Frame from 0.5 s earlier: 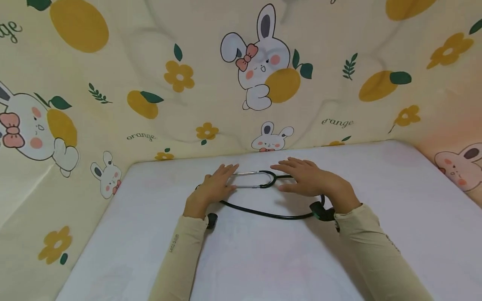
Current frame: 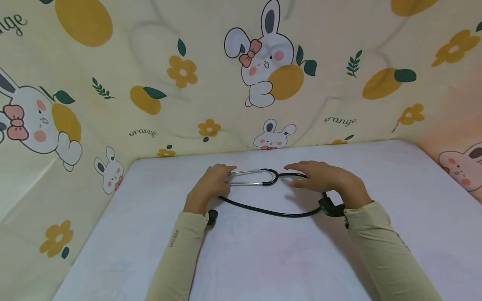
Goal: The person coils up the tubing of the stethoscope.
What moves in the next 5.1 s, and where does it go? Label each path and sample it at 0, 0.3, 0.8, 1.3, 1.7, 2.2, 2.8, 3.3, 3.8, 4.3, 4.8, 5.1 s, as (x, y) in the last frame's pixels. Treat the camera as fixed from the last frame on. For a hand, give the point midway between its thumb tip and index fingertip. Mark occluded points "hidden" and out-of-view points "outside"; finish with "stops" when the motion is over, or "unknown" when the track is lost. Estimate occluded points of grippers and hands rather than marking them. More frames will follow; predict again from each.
black stethoscope: (275, 177) (279, 181) (276, 171) (275, 153) (276, 152) (282, 161) (297, 173) (300, 179) (288, 162) (262, 147) (240, 135) (238, 129)
left hand: (235, 176) (241, 172) (240, 163) (234, 154) (234, 156) (241, 162) (260, 172) (285, 185) (274, 163) (247, 144) (217, 132) (218, 131)
right hand: (290, 176) (293, 176) (296, 176) (314, 169) (319, 152) (322, 142) (308, 142) (290, 150) (268, 166) (260, 166) (288, 156) (303, 139)

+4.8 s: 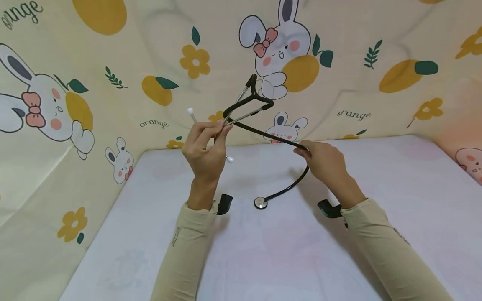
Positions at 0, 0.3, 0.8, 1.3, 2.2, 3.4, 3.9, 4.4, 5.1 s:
black stethoscope: (252, 128) (251, 121) (247, 133) (250, 137) (271, 145) (266, 138) (268, 143) (273, 155) (284, 168)
left hand: (231, 124) (233, 123) (232, 124) (240, 127) (267, 134) (252, 135) (258, 140) (259, 154) (275, 169)
right hand: (300, 151) (316, 134) (287, 171) (282, 193) (263, 164) (270, 169) (276, 175) (277, 178) (286, 156)

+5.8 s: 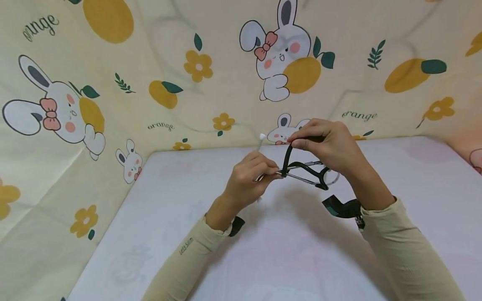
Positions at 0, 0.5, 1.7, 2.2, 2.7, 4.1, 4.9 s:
black stethoscope: (294, 169) (298, 169) (275, 149) (255, 135) (251, 135) (247, 136) (263, 148)
left hand: (283, 175) (292, 172) (267, 151) (245, 135) (242, 134) (237, 136) (258, 147)
right hand: (293, 142) (294, 144) (293, 139) (275, 149) (262, 171) (263, 171) (269, 162)

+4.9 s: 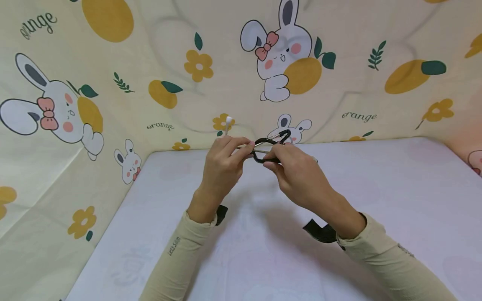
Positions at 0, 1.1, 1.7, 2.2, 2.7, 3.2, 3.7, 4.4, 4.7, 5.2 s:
black stethoscope: (264, 149) (289, 172) (290, 174) (279, 161) (270, 154) (250, 141) (243, 137) (236, 134) stops
left hand: (259, 148) (284, 178) (288, 176) (274, 165) (263, 156) (244, 139) (238, 136) (232, 132) stops
right hand: (270, 163) (290, 148) (286, 150) (299, 137) (293, 145) (271, 166) (268, 164) (259, 171) (255, 180) (254, 183)

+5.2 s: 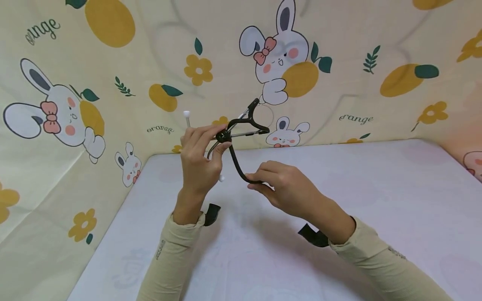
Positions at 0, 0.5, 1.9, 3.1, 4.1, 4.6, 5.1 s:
black stethoscope: (234, 138) (239, 140) (274, 166) (297, 176) (286, 167) (265, 151) (252, 145)
left hand: (233, 133) (238, 138) (270, 168) (293, 181) (280, 167) (260, 153) (248, 143)
right hand: (253, 184) (256, 182) (291, 145) (294, 141) (294, 146) (288, 152) (272, 168)

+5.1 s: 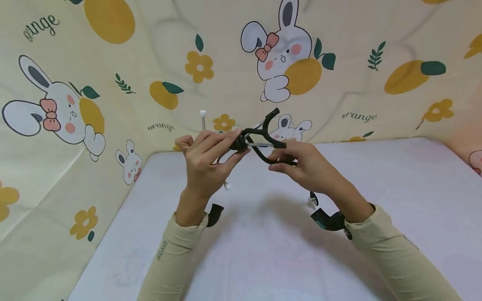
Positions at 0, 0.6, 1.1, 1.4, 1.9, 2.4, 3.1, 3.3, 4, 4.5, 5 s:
black stethoscope: (253, 143) (247, 142) (252, 148) (254, 150) (269, 162) (275, 166) (296, 179) (301, 182) (283, 163) (264, 149) (260, 149)
left hand: (250, 141) (245, 138) (251, 145) (254, 148) (269, 161) (275, 167) (291, 181) (297, 186) (278, 167) (263, 152) (259, 146)
right hand: (273, 167) (267, 175) (268, 174) (270, 172) (281, 161) (285, 158) (298, 165) (302, 165) (301, 144) (290, 152) (275, 165)

